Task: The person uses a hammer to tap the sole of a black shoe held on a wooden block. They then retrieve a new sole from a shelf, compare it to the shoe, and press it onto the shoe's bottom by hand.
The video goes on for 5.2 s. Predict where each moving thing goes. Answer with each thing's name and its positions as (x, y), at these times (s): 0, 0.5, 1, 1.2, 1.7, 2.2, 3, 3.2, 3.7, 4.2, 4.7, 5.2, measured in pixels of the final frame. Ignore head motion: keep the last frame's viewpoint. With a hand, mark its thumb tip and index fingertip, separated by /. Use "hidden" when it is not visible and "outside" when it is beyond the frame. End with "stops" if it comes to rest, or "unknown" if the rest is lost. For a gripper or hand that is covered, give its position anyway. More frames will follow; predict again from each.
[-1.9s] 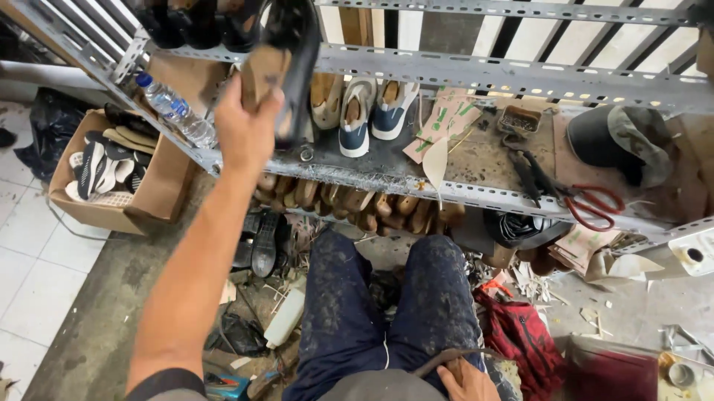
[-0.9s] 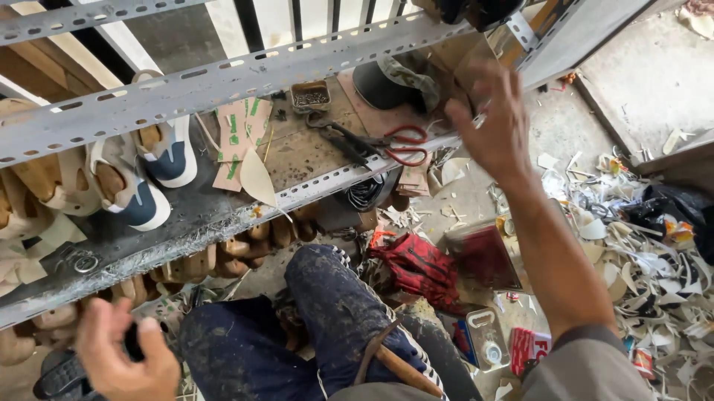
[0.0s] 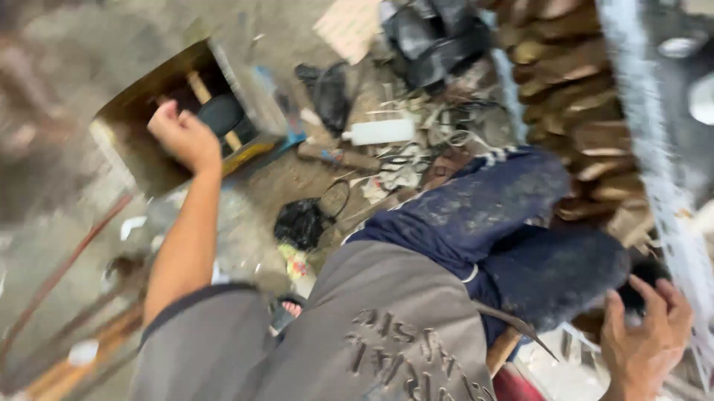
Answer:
black shoe on wooden last: (548, 40) (546, 33) (544, 47) (480, 119) (329, 302) (316, 315) (308, 332) (313, 328) (321, 341) (319, 320) (363, 306) (361, 300)
black rubber sole: (221, 116) (221, 116) (221, 116) (221, 116) (221, 116) (221, 116) (221, 116) outside outside outside (266, 347) (261, 351)
right hand: (616, 279)/(641, 268) (549, 51)/(606, 18) (534, 65)/(567, 43) (482, 183)/(520, 166) (350, 362)/(388, 322) (356, 292)/(340, 268) (320, 337)/(287, 368) (308, 328)/(278, 361) (325, 336)/(292, 356) (334, 326)/(298, 360) (373, 317)/(340, 334) (356, 301)/(337, 320)

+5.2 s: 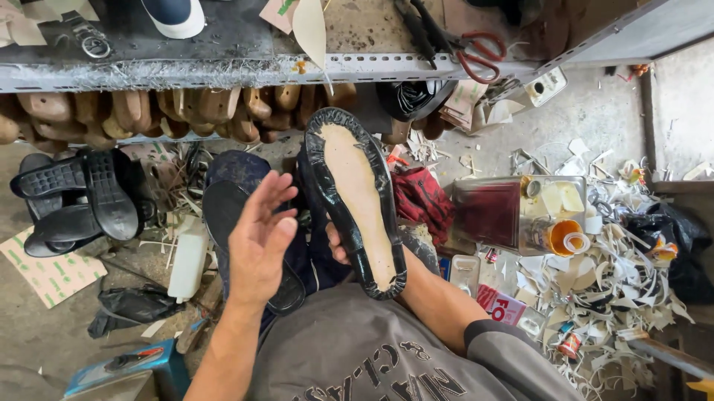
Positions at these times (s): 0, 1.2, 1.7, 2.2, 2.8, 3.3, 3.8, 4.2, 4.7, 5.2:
black shoe on wooden last: (356, 203) (281, 187) (281, 185) (272, 184) (277, 191) (300, 202) (403, 200) (401, 177) (384, 158) (379, 153)
wristwatch: (93, 45) hidden hidden hidden hidden hidden hidden (103, 47) (180, 135) (199, 208)
left hand: (291, 221)/(270, 174) (271, 175)/(261, 165) (271, 177)/(256, 165) (260, 175)/(246, 162) (263, 183)/(248, 170) (287, 196)/(272, 181) (104, 130)/(119, 102) (48, 14)/(43, 18) (130, 94)/(128, 92) (155, 177)/(149, 172)
right hand: (350, 204)/(327, 222) (369, 217)/(349, 193) (345, 261)/(346, 209) (385, 231)/(339, 203) (363, 233)/(343, 210) (373, 229)/(339, 215) (397, 200)/(364, 217) (396, 191)/(369, 190) (379, 177)/(357, 173) (375, 178)/(354, 166)

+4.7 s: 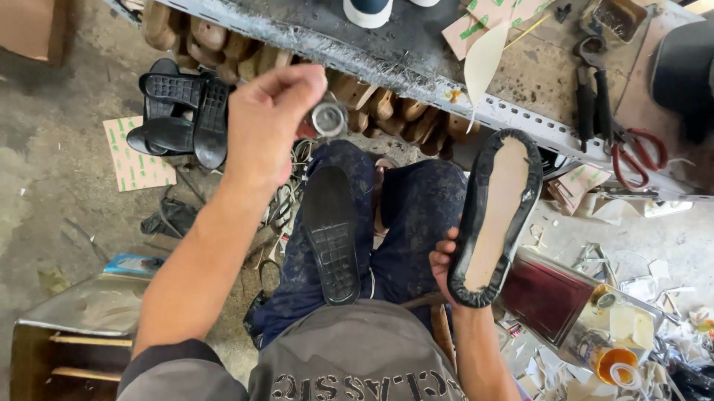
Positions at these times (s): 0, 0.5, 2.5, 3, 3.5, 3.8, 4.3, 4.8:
black shoe on wooden last: (495, 217) (491, 209) (486, 214) (474, 213) (471, 234) (456, 258) (439, 239) (422, 205)
black rubber sole: (331, 235) (331, 235) (331, 235) (331, 235) (323, 249) (309, 227) (312, 197) (314, 194)
wristwatch: (327, 118) (307, 185) hidden hidden hidden hidden hidden hidden
left hand: (325, 80)/(321, 74) (299, 156)/(293, 148) unknown
right hand: (480, 232)/(461, 218) (473, 230)/(459, 209) (478, 235)/(458, 209) (464, 239)/(449, 216) (465, 254)/(424, 222) (444, 275)/(410, 258) (441, 252)/(393, 251) (428, 229)/(393, 235)

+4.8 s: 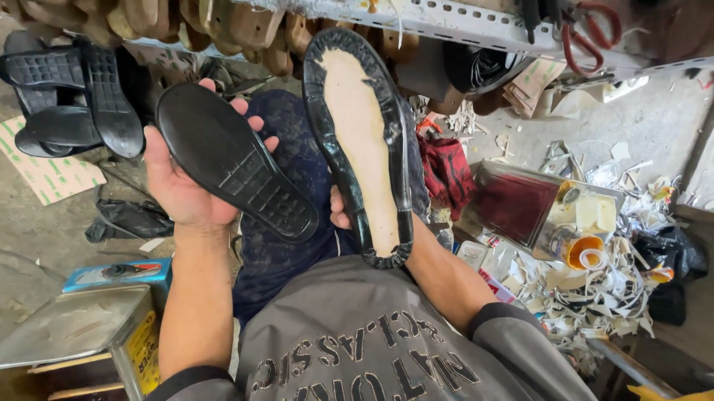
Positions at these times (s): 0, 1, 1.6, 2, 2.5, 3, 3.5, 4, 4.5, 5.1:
black shoe on wooden last: (359, 147) (286, 187) (288, 191) (284, 190) (283, 188) (280, 184) (280, 184) (283, 189) (354, 223) (371, 215)
black rubber sole: (234, 163) (227, 180) (232, 181) (229, 179) (226, 175) (224, 170) (223, 171) (231, 179) (359, 275) (373, 256)
left hand: (150, 132)/(210, 87) (268, 222)/(204, 109) (267, 214)/(219, 114) (264, 210)/(221, 113) (261, 205)/(217, 108) (258, 198)/(214, 104) (255, 198)/(219, 105) (259, 194)/(223, 119) (356, 275)/(339, 217) (378, 255)/(311, 183)
right hand: (372, 172)/(335, 188) (324, 240)/(346, 193) (327, 243)/(347, 195) (325, 241)/(344, 192) (325, 239)/(345, 190) (326, 236)/(343, 189) (327, 235)/(344, 188) (328, 238)/(344, 191) (312, 127)/(319, 177) (384, 280)/(419, 241)

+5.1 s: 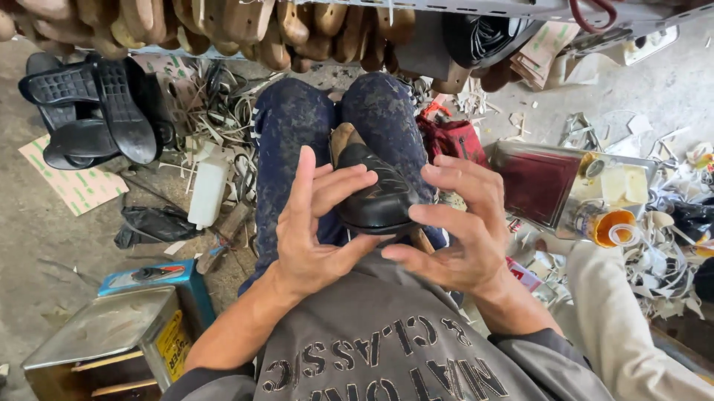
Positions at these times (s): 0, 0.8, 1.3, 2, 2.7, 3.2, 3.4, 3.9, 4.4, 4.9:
black shoe on wooden last: (370, 185) (362, 191) (344, 210) (343, 210) (352, 217) (352, 216) (333, 213) (343, 157) (346, 162) (336, 164)
black rubber sole: (379, 231) (366, 239) (353, 264) (347, 262) (360, 268) (359, 268) (340, 261) (360, 184) (375, 197) (357, 249)
left hand: (383, 228)/(305, 154) (370, 241)/(366, 199) (350, 260)/(333, 221) (346, 254)/(330, 220) (361, 277)/(351, 228) (357, 276)/(350, 228) (337, 251)/(322, 218) (348, 238)/(330, 194) (338, 225)/(320, 189) (330, 227)/(316, 186)
right hand: (388, 251)/(421, 208) (369, 251)/(397, 236) (409, 262)/(428, 181) (353, 270)/(380, 248) (380, 278)/(413, 231) (374, 279)/(407, 214) (387, 293)/(394, 187) (350, 183)/(353, 118) (374, 208)/(382, 184) (395, 264)/(356, 248)

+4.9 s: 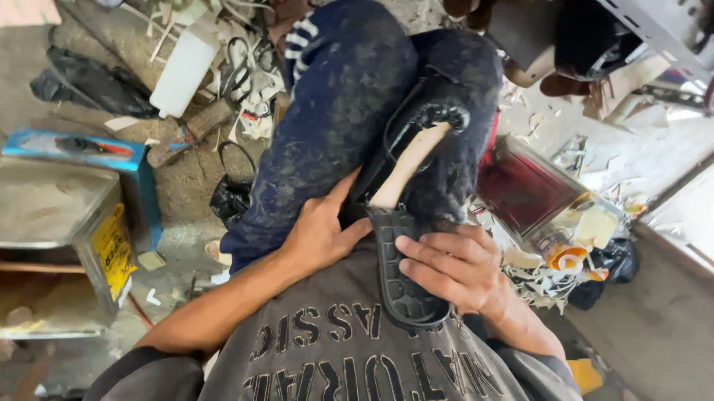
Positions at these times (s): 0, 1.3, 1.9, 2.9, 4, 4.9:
black shoe on wooden last: (411, 156) (425, 128) (450, 134) (450, 103) (452, 106) (427, 341)
black rubber sole: (404, 265) (426, 176) (443, 174) (442, 142) (452, 133) (424, 375)
left hand: (369, 216)/(366, 160) (385, 222)/(369, 172) (441, 183)/(437, 144) (454, 144)/(438, 128) (460, 137)/(458, 66) (440, 383)/(457, 338)
right hand: (461, 320)/(405, 266) (413, 179)/(504, 94) (416, 204)/(517, 97) (457, 160)/(480, 131) (453, 163)/(489, 68) (427, 355)/(447, 343)

